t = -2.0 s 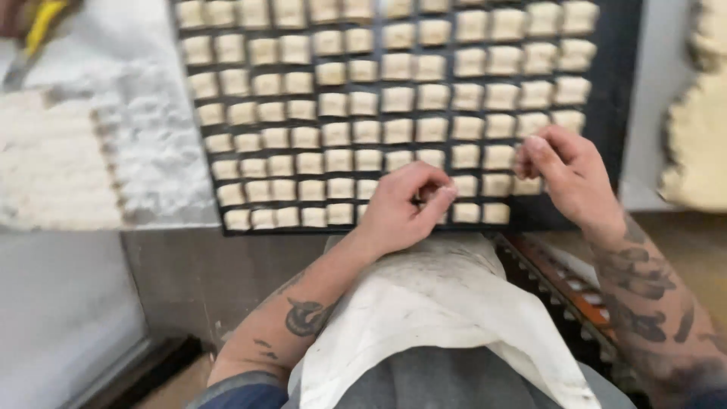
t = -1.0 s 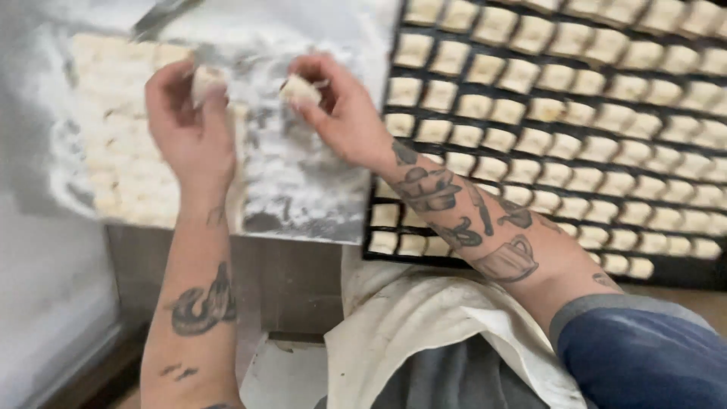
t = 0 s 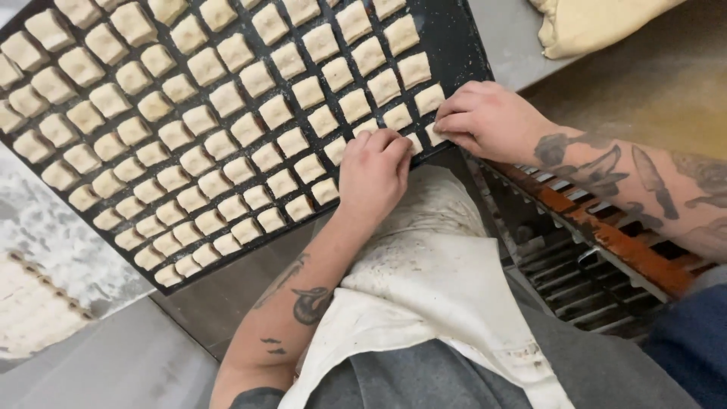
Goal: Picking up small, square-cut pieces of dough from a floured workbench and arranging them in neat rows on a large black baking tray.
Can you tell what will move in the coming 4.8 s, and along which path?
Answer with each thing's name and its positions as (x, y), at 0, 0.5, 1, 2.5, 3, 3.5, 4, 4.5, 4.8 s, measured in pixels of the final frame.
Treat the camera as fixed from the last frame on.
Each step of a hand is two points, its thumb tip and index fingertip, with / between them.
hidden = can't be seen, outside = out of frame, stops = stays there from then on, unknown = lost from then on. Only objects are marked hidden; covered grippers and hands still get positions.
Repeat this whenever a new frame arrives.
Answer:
square dough piece: (412, 144) (439, 144) stops
square dough piece: (436, 133) (473, 130) stops
square dough piece: hidden hidden hidden hidden hidden hidden (40, 272) (113, 200) outside
square dough piece: hidden hidden hidden hidden hidden hidden (53, 263) (187, 145) outside
left hand: (411, 147)/(409, 144) (311, 184)/(309, 166) (16, 266)/outside outside outside (40, 241)/(56, 253) (37, 281)/(26, 279) (135, 211)/(96, 171) outside
right hand: (441, 138)/(437, 130) (374, 126)/(373, 103) (26, 256)/(21, 237) outside outside (101, 215)/(124, 212) (68, 265)/(40, 267) (189, 163)/(165, 129) (430, 16)/outside

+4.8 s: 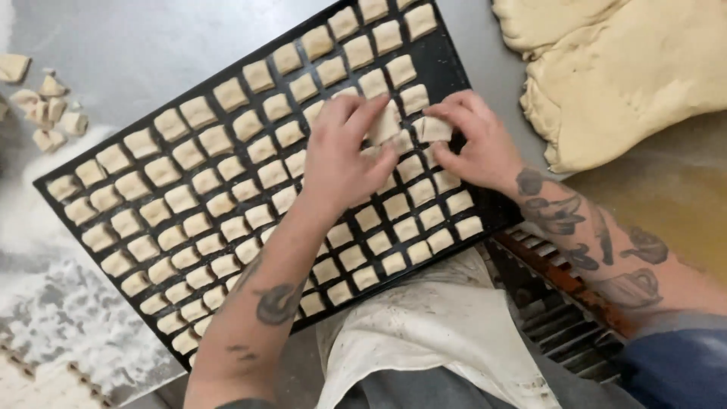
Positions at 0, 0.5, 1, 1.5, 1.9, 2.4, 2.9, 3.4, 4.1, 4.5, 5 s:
square dough piece: (386, 127) (434, 51) (454, 38) stops
square dough piece: (433, 128) (441, 87) (463, 70) (463, 70) (463, 70) (463, 70) (463, 70) (471, 70) (476, 65) stops
square dough piece: hidden hidden hidden hidden (36, 389) (216, 265) (483, 106) (489, 95) stops
square dough piece: hidden hidden hidden (80, 357) (75, 358) (288, 245) (489, 133) (482, 134) (486, 131) hidden hidden
left hand: (388, 144)/(388, 100) (432, 67)/(431, 56) (319, 189)/(314, 168) (71, 377)/(60, 365) (47, 395)/(28, 386) (231, 280)/(215, 247) (475, 119)/(482, 104) (464, 83)/(468, 67) (479, 113)/(480, 107) (388, 221)/(375, 202) (88, 385)/(66, 368)
right hand: (436, 145)/(426, 112) (451, 93)/(450, 86) (402, 128)/(401, 112) (83, 366)/(81, 347) (82, 362)/(58, 360) (288, 264)/(274, 234) (493, 143)/(493, 127) (490, 142)/(490, 132) (493, 141)/(494, 137) (449, 177)/(434, 161) (93, 385)/(96, 358)

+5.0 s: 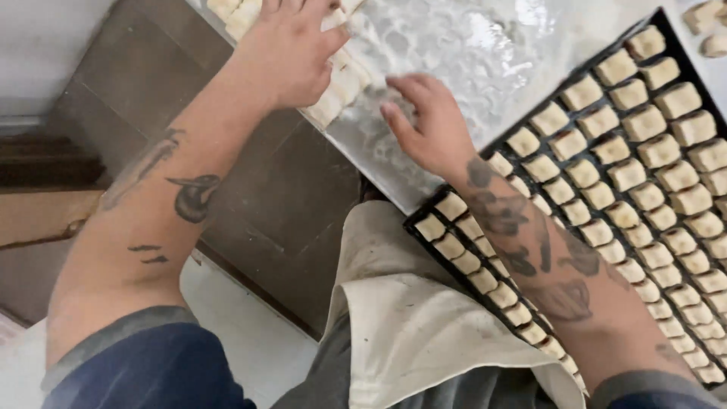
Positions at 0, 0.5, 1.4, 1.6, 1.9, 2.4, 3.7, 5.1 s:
square dough piece: hidden (376, 76) (641, 380) (649, 381) (667, 395) stops
square dough piece: (353, 75) (412, 92) (633, 401) (640, 404) stops
square dough piece: hidden hidden hidden hidden hidden hidden (509, 197) (601, 405)
left hand: (330, 66)/(346, 28) (381, 87)/(370, 65) (630, 381)/(654, 385) (641, 387)/(656, 388) (663, 404)/(673, 399) (657, 408)/(670, 399) (423, 133)/(419, 100) (636, 407)/(641, 400)
right hand: (384, 104)/(387, 78) (407, 95)/(417, 74) (631, 408)/(631, 403) outside/(634, 408) outside/(634, 407) (643, 408)/outside (517, 207)/(523, 178) outside

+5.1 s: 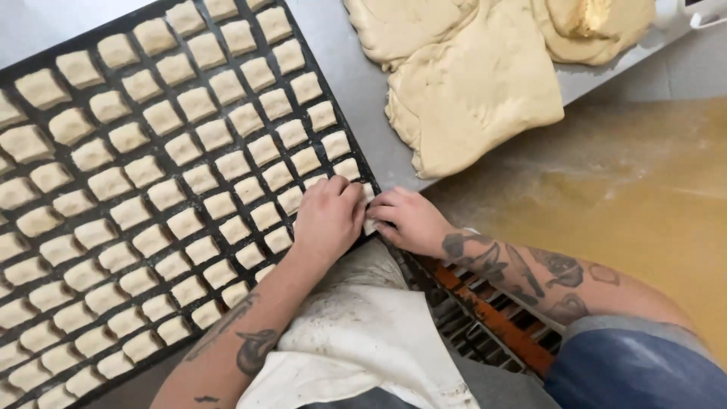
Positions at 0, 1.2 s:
square dough piece: (370, 224) (322, 267)
left hand: (361, 203)/(358, 192) outside
right hand: (376, 224)/(374, 219) (247, 364)/(259, 339)

